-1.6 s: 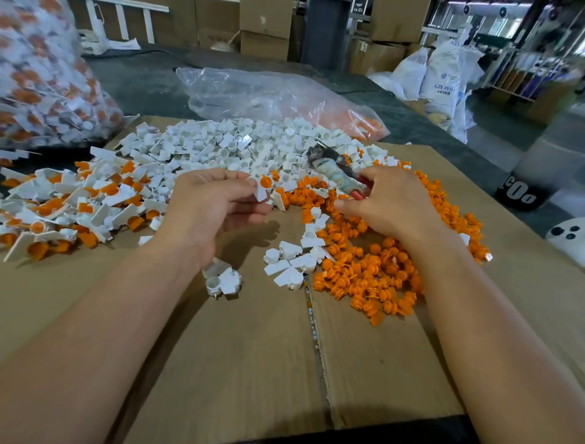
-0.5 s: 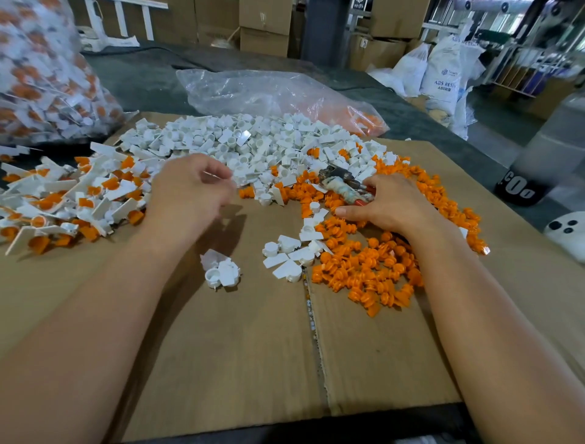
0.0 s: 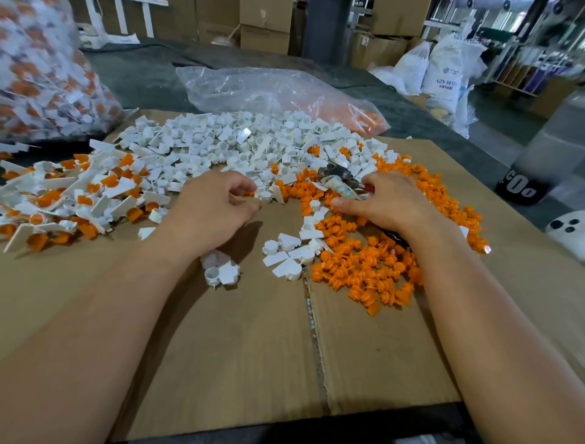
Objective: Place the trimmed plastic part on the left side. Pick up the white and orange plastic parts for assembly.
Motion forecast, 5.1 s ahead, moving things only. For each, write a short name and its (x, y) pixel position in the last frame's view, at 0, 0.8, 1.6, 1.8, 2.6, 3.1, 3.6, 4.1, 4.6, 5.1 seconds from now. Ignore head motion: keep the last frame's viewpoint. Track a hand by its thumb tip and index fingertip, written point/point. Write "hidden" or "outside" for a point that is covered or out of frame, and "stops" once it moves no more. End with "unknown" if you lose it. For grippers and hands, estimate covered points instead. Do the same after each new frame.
pliers with cloth-wrapped red and black handles: (349, 190) (382, 192) stops
white plastic tabbed part: (263, 194) (268, 205) (264, 184) (273, 186) (280, 201) (275, 191) (275, 190) (267, 180) (265, 188) (267, 182)
orange plastic cap: hidden hidden (302, 180) (287, 187) (288, 196) (283, 192) (281, 190) (279, 189) (278, 195) (279, 190)
left hand: (257, 200)/(258, 185) (271, 205)/(270, 189) (255, 185)/(263, 176) (267, 192)/(275, 185) (284, 217)/(283, 206) (281, 205)/(281, 193) (276, 206)/(285, 191) (277, 197)/(267, 187) (274, 198)/(272, 194) (279, 193)/(274, 187)
right hand: (329, 200)/(361, 178) (294, 206)/(294, 192) (295, 190)/(290, 171) (289, 187)/(275, 168) (281, 207)/(286, 183) (280, 197)/(282, 186) (272, 206)/(267, 189) (272, 200)/(272, 172) (272, 203)/(265, 172) (270, 204)/(271, 170)

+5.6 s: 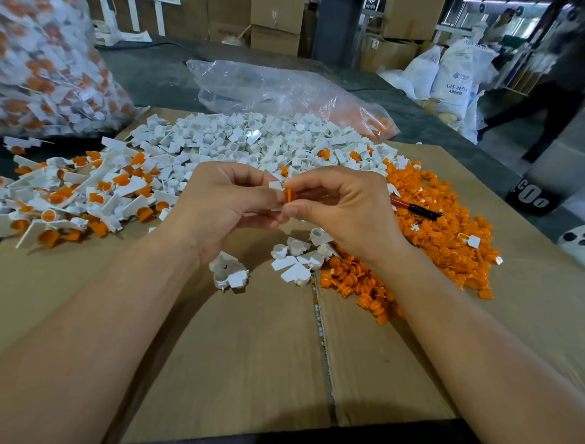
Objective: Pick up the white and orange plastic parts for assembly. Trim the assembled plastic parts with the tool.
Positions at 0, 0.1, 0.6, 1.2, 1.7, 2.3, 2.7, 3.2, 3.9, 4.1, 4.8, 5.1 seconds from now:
pliers with cloth-wrapped red and black handles: (395, 201) (395, 201) (395, 201) (395, 201) (395, 201) (395, 201) (395, 201) (395, 201) (395, 201) (395, 201) (367, 203) (366, 202)
left hand: (288, 201)/(282, 195) (290, 200)/(282, 196) (281, 194)/(278, 188) (290, 199)/(282, 192) (285, 201)/(283, 194) (286, 200)/(283, 195) (286, 198)/(283, 192) (290, 200)/(288, 194) (288, 203)/(287, 195) (286, 197)/(281, 191) (286, 195)/(285, 190) (285, 192)/(281, 182)
right hand: (281, 205)/(280, 175) (281, 210)/(280, 178) (281, 207)/(280, 160) (279, 207)/(280, 175) (281, 204)/(277, 172) (283, 202)/(286, 159) (285, 208)/(287, 164) (287, 207)/(284, 172) (285, 205)/(283, 163) (295, 192)/(300, 159) (357, 222)/(380, 187) (359, 219)/(381, 181)

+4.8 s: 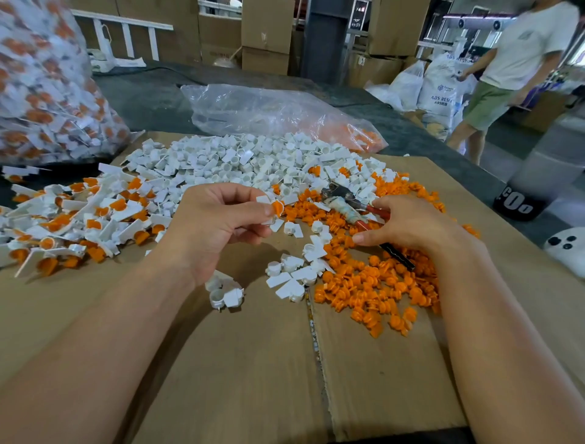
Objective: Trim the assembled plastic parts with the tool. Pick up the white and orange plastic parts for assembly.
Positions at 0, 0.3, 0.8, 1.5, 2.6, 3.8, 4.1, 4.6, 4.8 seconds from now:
pliers with cloth-wrapped red and black handles: (356, 218) (355, 217) (354, 197) (342, 181) (313, 192) (305, 197) (321, 190) (309, 209) (306, 210)
white plastic tabbed part: (266, 202) (264, 199) (259, 195) (254, 188) (276, 214) (266, 202) (238, 173) (238, 168) (236, 168)
orange plastic cap: (277, 208) (275, 206) (270, 200) (266, 190) (287, 218) (278, 207) (252, 172) (253, 167) (251, 167)
left hand: (276, 216)/(275, 211) (274, 213)/(271, 204) (269, 208)/(263, 198) (261, 196)/(258, 186) (282, 229)/(280, 225) (276, 214)/(273, 209) (250, 177)/(244, 171) (256, 173)/(249, 166) (256, 173)/(249, 166)
right hand: (348, 236)/(369, 201) (350, 233)/(370, 196) (352, 211)/(368, 186) (325, 188)/(329, 173) (279, 229)/(289, 192) (279, 220)/(285, 191) (299, 207)/(305, 192) (287, 219)/(294, 205) (283, 220)/(295, 214)

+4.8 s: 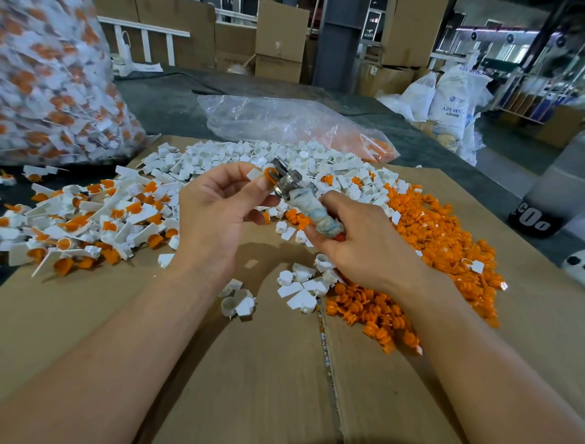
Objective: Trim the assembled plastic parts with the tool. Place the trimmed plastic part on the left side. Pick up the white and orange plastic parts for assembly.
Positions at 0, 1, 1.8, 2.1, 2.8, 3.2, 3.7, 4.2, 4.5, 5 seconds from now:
pliers with cloth-wrapped red and black handles: (322, 219) (314, 224) (365, 193) (372, 213) (372, 223) (375, 224) (402, 232) stops
white plastic tabbed part: (255, 175) (251, 187) (271, 200) (255, 190) hidden hidden hidden hidden hidden hidden
orange plastic cap: (270, 174) (263, 186) (280, 194) (253, 178) hidden hidden hidden hidden hidden hidden
white plastic tabbed part: hidden hidden (285, 230) (285, 230) (285, 230) (286, 228) (277, 236) (290, 210) (286, 219) (291, 218)
orange plastic cap: hidden hidden hidden hidden hidden hidden hidden (351, 222) (335, 209) (303, 219)
left hand: (275, 181)/(267, 174) (262, 190)/(261, 188) (269, 198)/(270, 192) (247, 185)/(251, 186) (214, 178)/(215, 178) (288, 226)/(298, 200) (272, 226)/(280, 217) (282, 215)/(291, 203) (289, 234)/(302, 205) (298, 240)/(301, 206)
right hand: (297, 228)/(310, 223) (305, 230)/(313, 229) (340, 201)/(360, 193) (352, 223)/(378, 206) (348, 226)/(379, 209) (352, 210)/(376, 196) (354, 229)/(344, 227) (349, 219)/(338, 206) (335, 196)/(313, 185) (303, 215)/(304, 213)

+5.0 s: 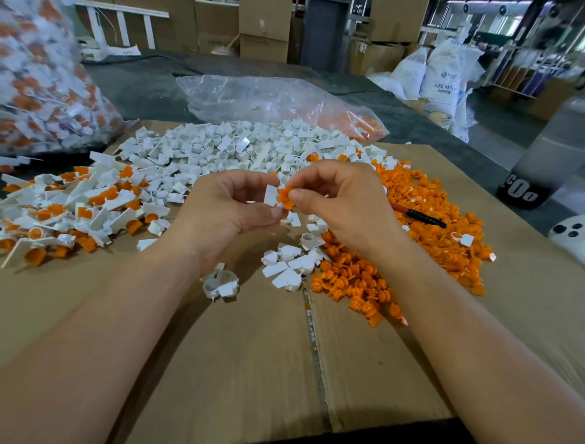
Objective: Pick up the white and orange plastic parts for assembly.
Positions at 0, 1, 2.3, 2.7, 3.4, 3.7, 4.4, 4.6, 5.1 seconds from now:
white plastic tabbed part: (271, 196) (277, 202) (267, 188) (265, 190) (266, 188) (270, 191) (261, 185) (262, 188) (265, 189)
left hand: (280, 218)/(283, 184) (285, 212)/(291, 183) (275, 203)/(275, 189) (276, 205)/(276, 191) (280, 201)/(281, 192) (280, 204)/(278, 194) (272, 196)/(267, 189) (273, 200)/(268, 194) (277, 203)/(273, 194)
right hand: (285, 193)/(284, 190) (286, 206)/(295, 224) (275, 205)/(272, 173) (272, 208)/(272, 168) (282, 194)/(270, 174) (281, 198)/(273, 192) (265, 214)/(265, 178) stops

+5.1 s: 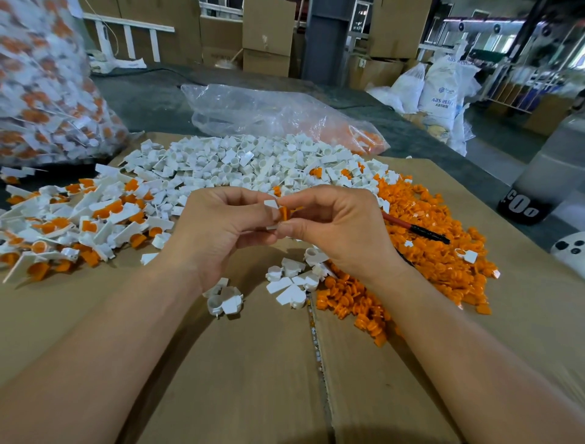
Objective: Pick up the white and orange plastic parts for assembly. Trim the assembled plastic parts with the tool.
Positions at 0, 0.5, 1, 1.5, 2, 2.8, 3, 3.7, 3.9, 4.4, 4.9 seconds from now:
pliers with cloth-wrapped red and black handles: (388, 218) (388, 218) (388, 218) (388, 218) (388, 218) (365, 220) (366, 220) (355, 179) (340, 185) (320, 201) (311, 211)
white plastic tabbed part: (271, 205) (271, 203) (271, 204) (273, 207) (272, 207) (266, 203) (265, 202) (254, 195) (249, 194) (240, 180) (237, 176)
orange plastic cap: (284, 213) (284, 212) (284, 211) (286, 215) (285, 214) (279, 210) (278, 209) (266, 194) (261, 193) (254, 179) (250, 175)
left hand: (282, 219)/(278, 210) (284, 217)/(278, 209) (281, 217)/(276, 206) (281, 221)/(279, 209) (284, 223)/(281, 211) (278, 215)/(272, 203) (277, 215)/(271, 201) (267, 203)/(263, 194) (262, 199)/(259, 196) (252, 183)/(251, 178) (251, 180)/(249, 175)
right hand: (274, 230)/(272, 197) (274, 229)/(273, 199) (279, 226)/(272, 189) (279, 226)/(275, 191) (280, 224)/(276, 185) (354, 232)/(378, 213) (351, 239)/(376, 219) (357, 196)/(363, 178) (342, 202)/(340, 168) (318, 216)/(311, 196) (300, 223)/(300, 204)

